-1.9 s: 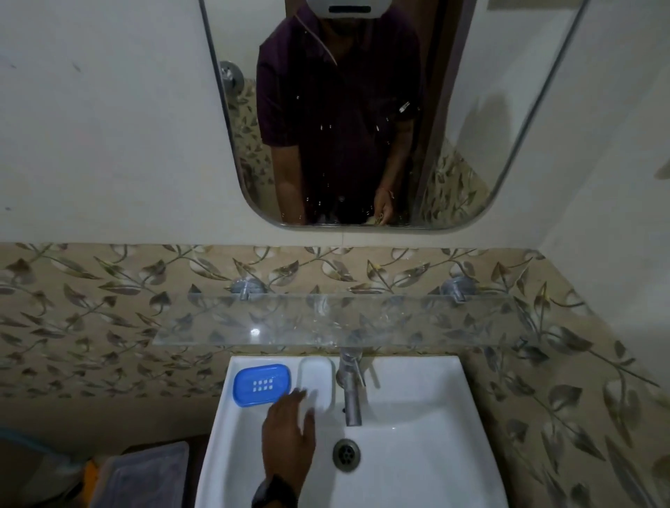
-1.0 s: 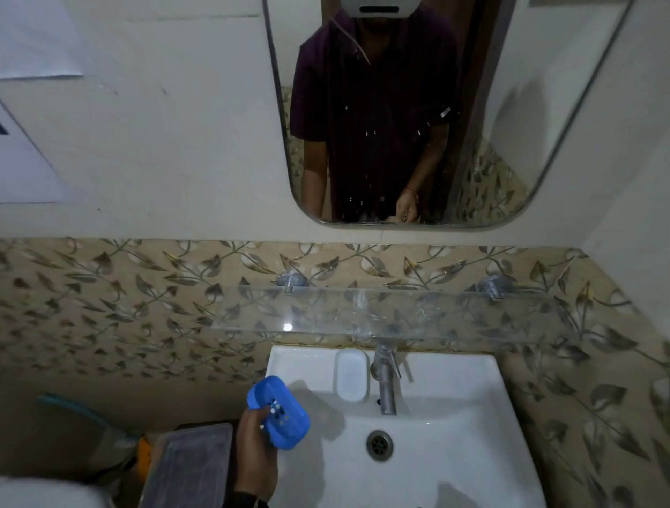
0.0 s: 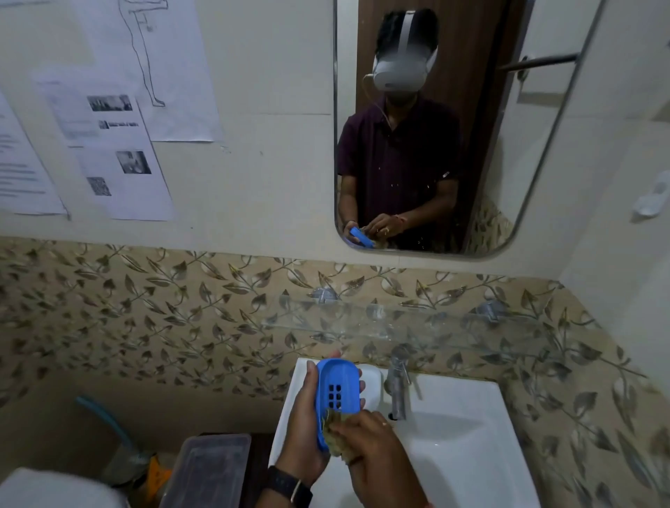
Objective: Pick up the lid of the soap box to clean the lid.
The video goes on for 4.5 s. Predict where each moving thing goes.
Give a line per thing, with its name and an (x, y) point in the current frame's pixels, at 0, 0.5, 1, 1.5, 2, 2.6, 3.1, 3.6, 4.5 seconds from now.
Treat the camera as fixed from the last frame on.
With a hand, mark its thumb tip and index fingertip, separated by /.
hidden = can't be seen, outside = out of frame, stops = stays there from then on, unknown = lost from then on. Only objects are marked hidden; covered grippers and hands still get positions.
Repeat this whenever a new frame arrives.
blue slotted soap box half: (337, 398) (343, 394) (346, 400) (349, 405) (352, 402) (343, 402) (349, 400) (340, 394) (346, 406)
olive-brown cloth: (339, 434) (348, 435) (351, 410) (358, 398) (361, 410) (360, 428) (366, 412) (359, 436) (355, 397)
left hand: (313, 367)/(342, 364) (320, 363)/(352, 357) (334, 367)/(368, 368) (338, 362)/(370, 361) (334, 365)/(367, 362) (321, 368)/(348, 361) (329, 368)/(349, 353) (319, 364)/(336, 348) (334, 359)/(348, 349)
right hand: (343, 441)/(325, 427) (342, 429)/(325, 418) (359, 409)/(335, 402) (363, 396)/(339, 386) (365, 410)/(349, 399) (356, 418)/(349, 421) (365, 401)/(355, 398) (358, 421)/(343, 417) (361, 398)/(343, 376)

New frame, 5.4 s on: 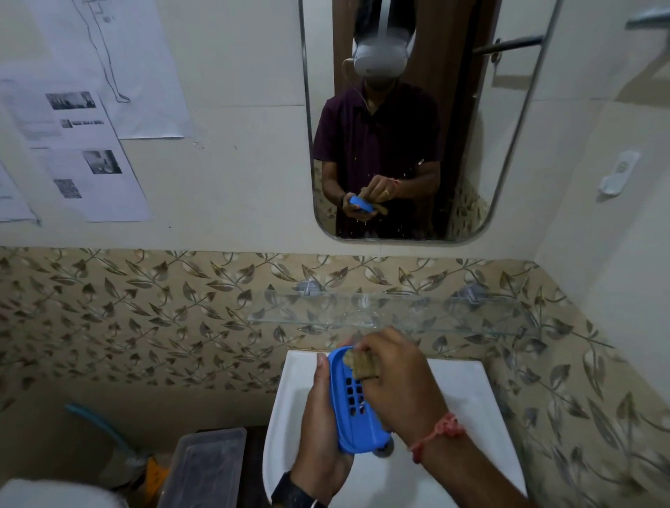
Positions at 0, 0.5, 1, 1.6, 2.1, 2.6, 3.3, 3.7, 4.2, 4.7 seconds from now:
blue slotted soap box half: (354, 398) (351, 395) (341, 393) (337, 392) (334, 406) (337, 406) (335, 406) (316, 406) (316, 421) (320, 410)
olive-brown cloth: (361, 364) (356, 369) (346, 377) (336, 434) (349, 387) (349, 376) (349, 387) (316, 413) (313, 422) (372, 394)
left hand: (327, 359)/(364, 353) (330, 349)/(360, 343) (322, 350)/(352, 340) (315, 355)/(349, 350) (316, 363)/(348, 357) (316, 367)/(348, 359) (307, 367)/(337, 351) (288, 372)/(322, 358) (294, 377)/(328, 369) (287, 370)/(322, 355)
right hand: (370, 371)/(356, 359) (364, 368)/(349, 354) (355, 373)/(338, 360) (335, 433)/(315, 427) (350, 380)/(342, 367) (349, 371)/(340, 359) (356, 387)/(340, 364) (326, 402)/(308, 394) (328, 416)/(312, 407) (365, 380)/(356, 372)

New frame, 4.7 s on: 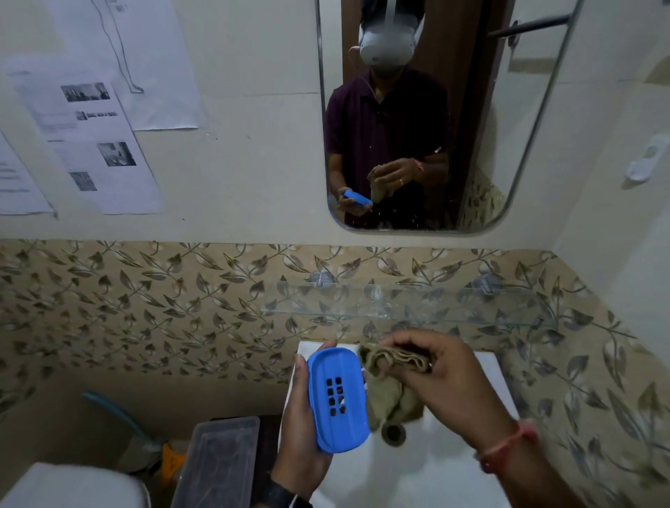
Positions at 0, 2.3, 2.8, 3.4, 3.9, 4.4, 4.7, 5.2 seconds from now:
blue slotted soap box half: (338, 399) (335, 400) (345, 390) (358, 397) (373, 383) (390, 378) (391, 364) (369, 344)
olive-brown cloth: (393, 383) (350, 474) (359, 452) (369, 429) (402, 433) (428, 393) (438, 360) (420, 341)
left hand: (305, 360)/(339, 345) (336, 365)/(344, 367) (341, 350)/(355, 357) (353, 355)/(365, 359) (353, 341)/(371, 358) (372, 354)/(401, 360) (375, 350)/(381, 336) (354, 337)/(369, 326)
right hand: (384, 369)/(376, 361) (387, 463)/(320, 468) unknown

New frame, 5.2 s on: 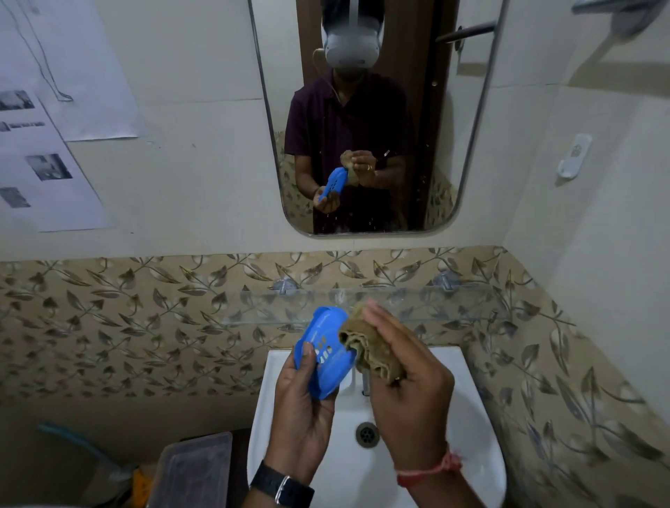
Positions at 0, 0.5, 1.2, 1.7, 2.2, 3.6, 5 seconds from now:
blue slotted soap box half: (325, 352) (326, 356) (354, 361) (337, 357) (322, 359) (320, 348) (322, 357)
olive-brown cloth: (370, 347) (348, 348) (380, 348) (371, 426) (385, 420) (346, 362) (331, 342)
left hand: (310, 347)/(325, 333) (320, 355)/(338, 344) (354, 368)/(352, 342) (337, 364)/(326, 345) (316, 354)/(318, 336) (300, 333)/(310, 302) (308, 341)/(328, 320)
right hand: (374, 353)/(376, 306) (348, 355)/(363, 314) (391, 369)/(376, 323) (362, 418)/(369, 397) (371, 402)/(374, 390) (343, 365)/(336, 354) (337, 338)/(318, 317)

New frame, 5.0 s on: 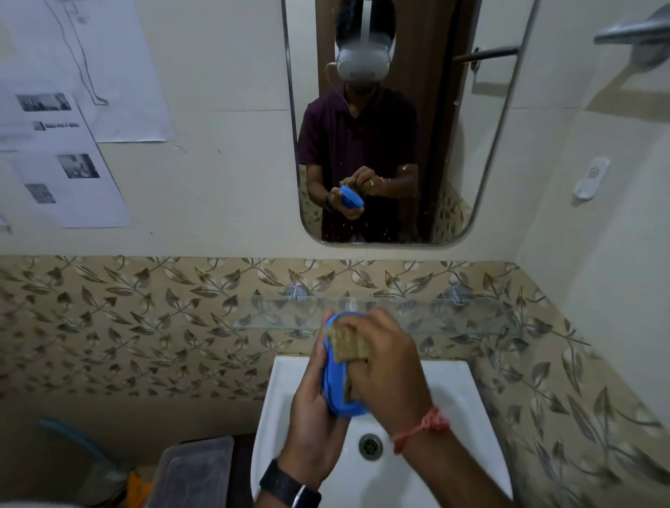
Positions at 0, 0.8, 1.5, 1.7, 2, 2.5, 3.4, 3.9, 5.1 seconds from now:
blue slotted soap box half: (338, 363) (331, 358) (323, 361) (326, 361) (329, 364) (337, 363) (343, 368) (333, 367) (331, 386)
olive-brown cloth: (348, 349) (335, 416) (354, 417) (342, 426) (361, 418) (371, 411) (337, 417) (324, 415) (358, 403)
left hand: (325, 347)/(345, 327) (309, 342)/(344, 337) (298, 342)/(339, 338) (300, 343)/(343, 342) (305, 343)/(331, 330) (311, 345)/(336, 326) (321, 356)/(360, 362) (310, 357)/(351, 363) (306, 366)/(344, 363)
right hand: (354, 345)/(336, 324) (348, 423)/(314, 395) (353, 407)/(326, 395) (338, 418)/(316, 413) (360, 406)/(334, 379) (375, 412)/(351, 384) (344, 422)/(320, 392) (326, 418)/(307, 390) (359, 412)/(339, 384)

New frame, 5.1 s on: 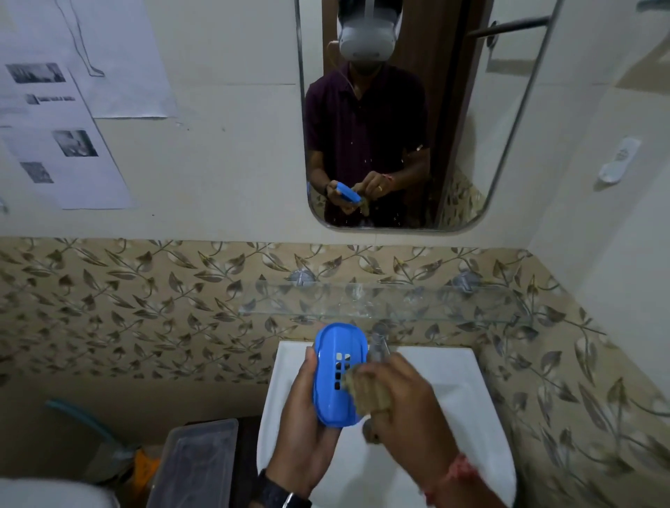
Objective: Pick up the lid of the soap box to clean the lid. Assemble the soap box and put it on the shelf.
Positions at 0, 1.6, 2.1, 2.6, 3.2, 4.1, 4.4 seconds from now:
blue slotted soap box half: (341, 374) hidden hidden (270, 460) (327, 445) (350, 453) (350, 459)
white soap box half: hidden (352, 359) (349, 362) (360, 429) (383, 486) (367, 465) (370, 482)
olive-brown cloth: (367, 391) (449, 364) stops

